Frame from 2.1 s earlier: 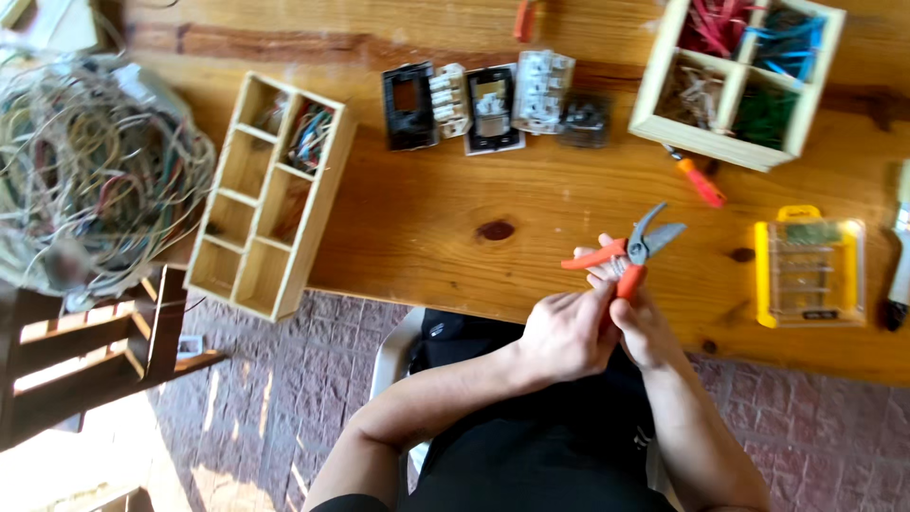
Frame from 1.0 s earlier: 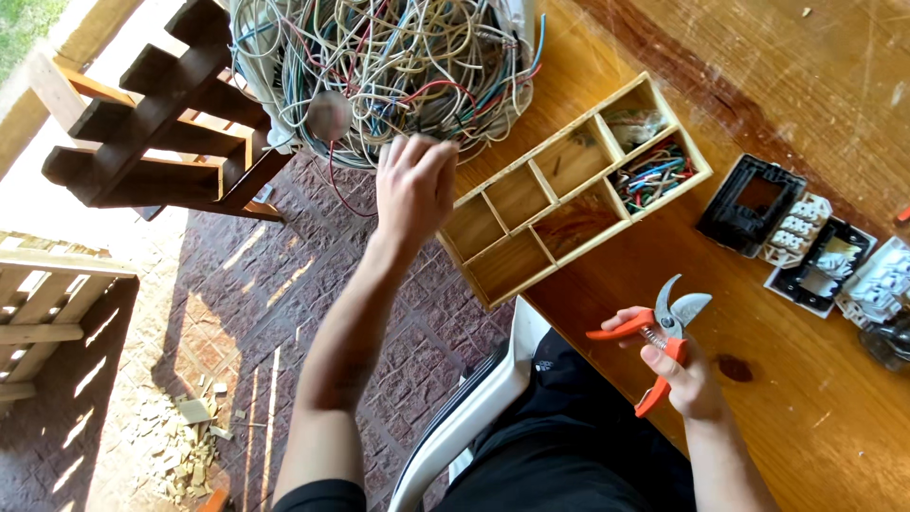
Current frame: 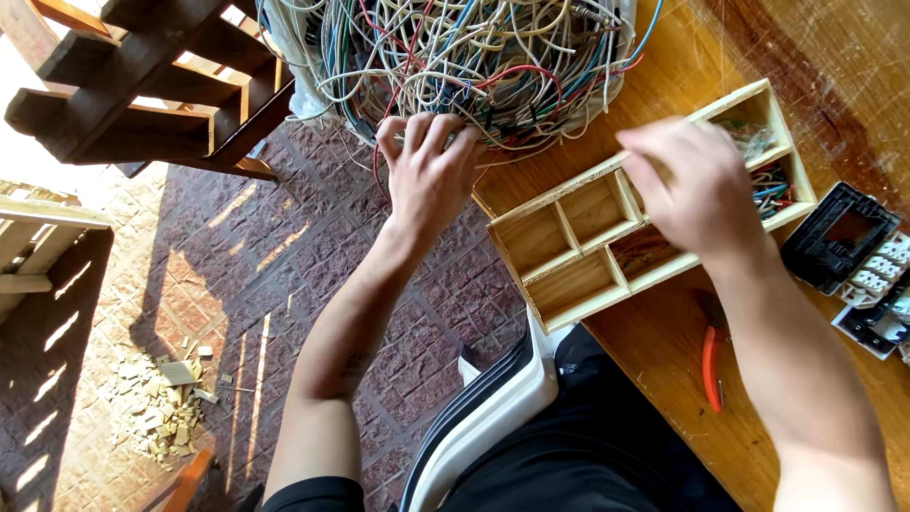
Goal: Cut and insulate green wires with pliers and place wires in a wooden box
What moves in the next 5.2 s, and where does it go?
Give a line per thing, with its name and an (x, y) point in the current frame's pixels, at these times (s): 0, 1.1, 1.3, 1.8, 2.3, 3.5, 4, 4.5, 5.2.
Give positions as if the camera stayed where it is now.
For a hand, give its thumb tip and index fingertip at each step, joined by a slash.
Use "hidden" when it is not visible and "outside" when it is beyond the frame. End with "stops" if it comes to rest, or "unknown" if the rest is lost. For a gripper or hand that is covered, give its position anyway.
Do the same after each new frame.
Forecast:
long green wire: hidden hidden hidden hidden hidden hidden hidden (465, 161) (550, 235)
left hand: (483, 140)/(474, 132) (490, 112)/(480, 96) (486, 96)/(482, 92) (469, 87)/(464, 85) (474, 76)/(463, 83) (493, 117)/(497, 84) (506, 120)/(490, 144) (471, 192)/(467, 196) (588, 283)/(560, 278)
right hand: (623, 154)/(621, 145) (515, 107)/(505, 94) (513, 91)/(508, 91) (559, 65)/(560, 55) (501, 106)/(523, 35) (510, 77)/(515, 62) (514, 78)/(522, 75) unknown

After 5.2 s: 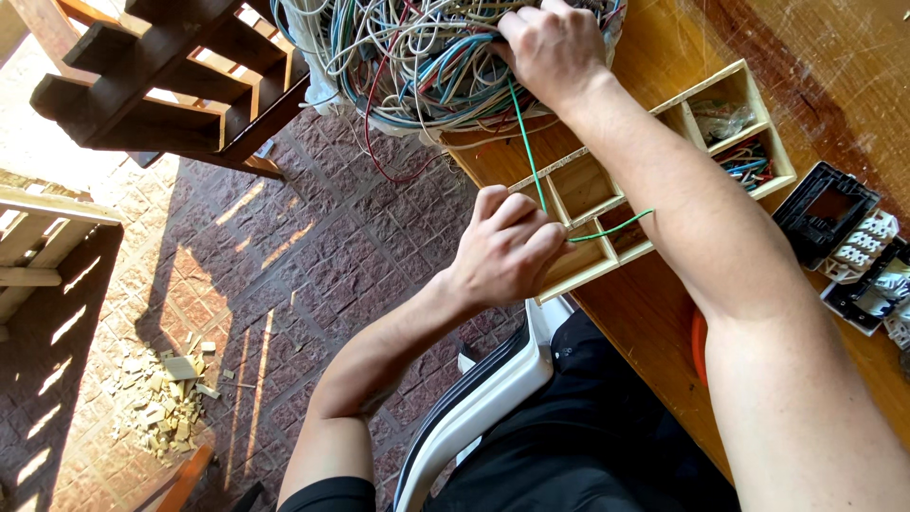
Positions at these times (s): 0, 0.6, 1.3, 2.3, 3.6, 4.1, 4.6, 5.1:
orange-handled cutting pliers: (698, 341) (698, 341) (745, 341) (562, 76) (565, 80) (566, 82) (567, 92) (559, 94)
long green wire: (542, 199) (545, 224) (554, 230) (549, 215) (548, 223) (541, 216) (543, 221) (545, 225)
left hand: (577, 243)/(551, 241) (574, 269)/(567, 252) (611, 279)/(575, 279) (600, 277)/(567, 282) (597, 276)/(568, 283) stops
right hand: (488, 39)/(514, 36) (702, 149)/(701, 123) (749, 380)/(755, 342) (583, 98)/(570, 92) (576, 63)/(548, 84) (575, 68)/(562, 90) (562, 79)/(556, 107) (555, 89)/(557, 124)

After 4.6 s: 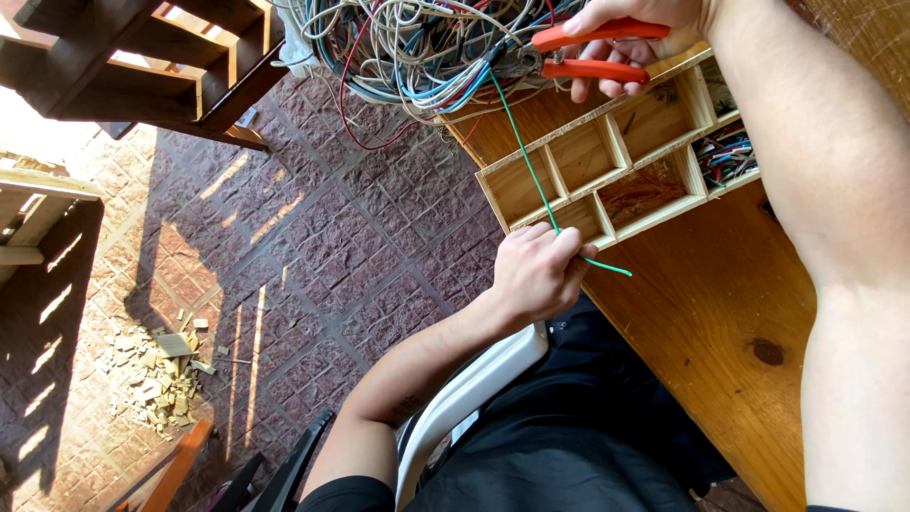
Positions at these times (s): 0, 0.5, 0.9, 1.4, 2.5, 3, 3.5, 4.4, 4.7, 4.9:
orange-handled cutting pliers: (569, 53) (560, 56) (552, 63) (534, 76) outside outside outside (900, 497) (889, 483) (883, 475)
long green wire: (540, 196) (542, 200) (544, 203) (547, 210) (718, 321) (802, 410) (826, 339) (857, 413) (849, 409) (841, 401)
left hand: (591, 251)/(566, 261) (591, 250)/(564, 264) (588, 255)/(570, 267) (589, 253)/(572, 273) (629, 426)/(594, 398) (737, 442)/(716, 430) (749, 326)/(768, 332) (841, 405)/(827, 399) (828, 400)/(816, 398) (813, 387)/(808, 391)
right hand: (562, 38)/(555, 71) (554, 50)/(555, 90) (546, 70)/(551, 89) (542, 108)/(568, 75) outside/(880, 230) outside/(896, 507) outside/(809, 496) (849, 476)/(797, 451) (849, 470)/(796, 431) (845, 463)/(791, 426)

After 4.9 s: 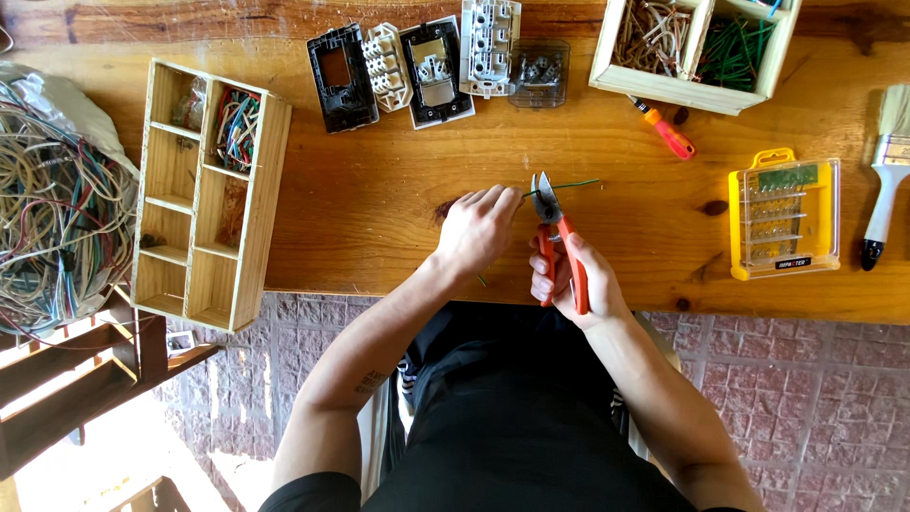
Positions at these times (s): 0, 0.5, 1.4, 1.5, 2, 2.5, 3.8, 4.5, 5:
orange-handled cutting pliers: (556, 233) (559, 246) (592, 267) (585, 266) (564, 269) stops
long green wire: (523, 196) (469, 154) (451, 153) stops
short green wire piece: hidden (564, 156) (563, 190) (557, 202) (544, 221) (547, 215) (550, 217) stops
left hand: (506, 203)/(512, 207) (460, 161)/(463, 160) (552, 197)/(543, 198) (548, 210)/(539, 209) (537, 225)/(530, 224) (538, 219)/(530, 231) (542, 226)/(538, 230) (543, 220)/(539, 224) (542, 214)/(545, 231)
right hand: (573, 236)/(530, 242) (581, 256)/(535, 249) (594, 286)/(567, 291) (580, 290)/(563, 289) (553, 284)/(548, 285) (551, 286)/(549, 272) (549, 293)/(555, 264) (555, 289)/(557, 261) (553, 295)/(565, 262)

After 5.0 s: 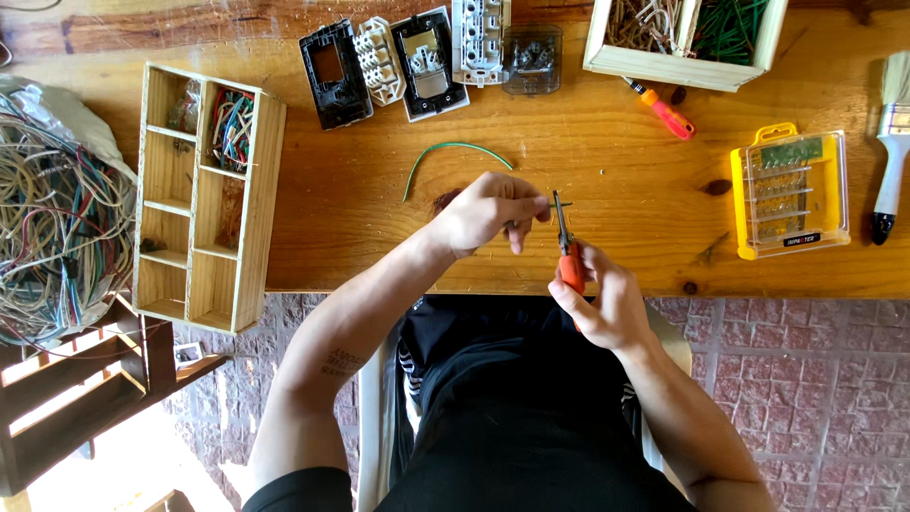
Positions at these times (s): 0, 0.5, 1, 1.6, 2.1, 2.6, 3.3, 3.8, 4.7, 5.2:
orange-handled cutting pliers: (567, 253) (580, 194) (584, 188) stops
short green wire piece: (555, 206) (544, 188) (551, 220) (554, 226) (555, 232) (556, 236) (552, 238) (548, 237) (429, 241) (387, 232)
left hand: (540, 201)/(544, 219) (535, 188)/(533, 188) (549, 222)/(541, 221) (547, 219)/(548, 228) (546, 224)/(548, 234) (543, 228)/(545, 239) (541, 229)/(544, 240) (520, 223)/(529, 232) (414, 244)/(427, 251) (376, 235)/(385, 232)
right hand: (555, 284)/(566, 251) (562, 214)/(601, 168) (553, 221)/(558, 238) (555, 233)/(550, 222) (555, 236)/(556, 227) (558, 238)/(562, 229) (554, 238)/(561, 229) (564, 229)/(570, 226) (267, 151)/(267, 150) (338, 162)/(362, 182)

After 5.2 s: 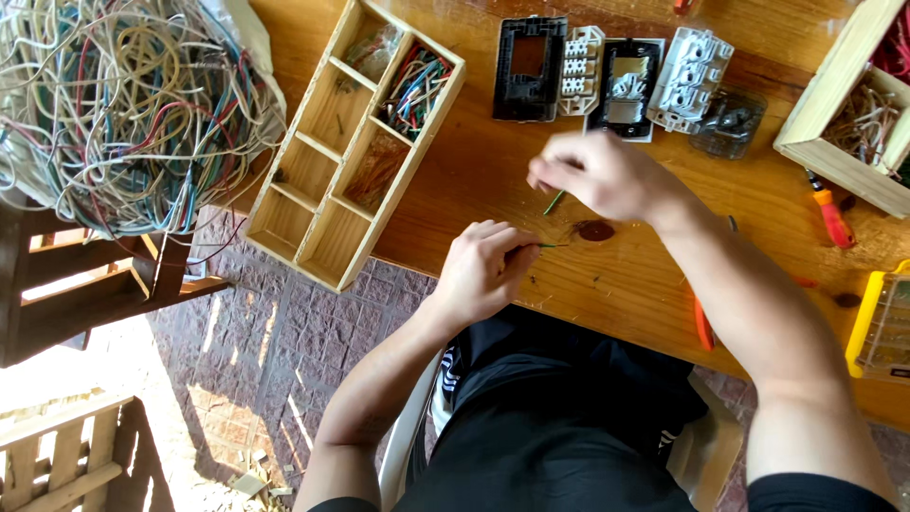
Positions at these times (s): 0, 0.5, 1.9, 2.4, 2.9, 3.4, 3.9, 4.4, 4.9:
orange-handled cutting pliers: (707, 306) (707, 306) (707, 306) (707, 306) (707, 306) (707, 306) (738, 267) (705, 312) (695, 315)
short green wire piece: (545, 245) (648, 273) (699, 320) (696, 299) (695, 288) (687, 264) (675, 243) (694, 244) (716, 260)
left hand: (534, 245)/(540, 243) (646, 273)/(645, 272) (686, 305)/(655, 320) (681, 282)/(643, 299) (685, 266)/(648, 296) (705, 282)/(720, 274) (683, 261)/(677, 244) (680, 251)/(678, 247) (701, 261)/(696, 261)
right hand: (530, 162)/(537, 187) (654, 268)/(648, 294) (725, 323)/(714, 329) (725, 305)/(715, 306) (729, 300)/(714, 301) (718, 295)/(700, 297) (686, 313)/(774, 263) (694, 331)/(700, 295) (693, 338)/(674, 305)

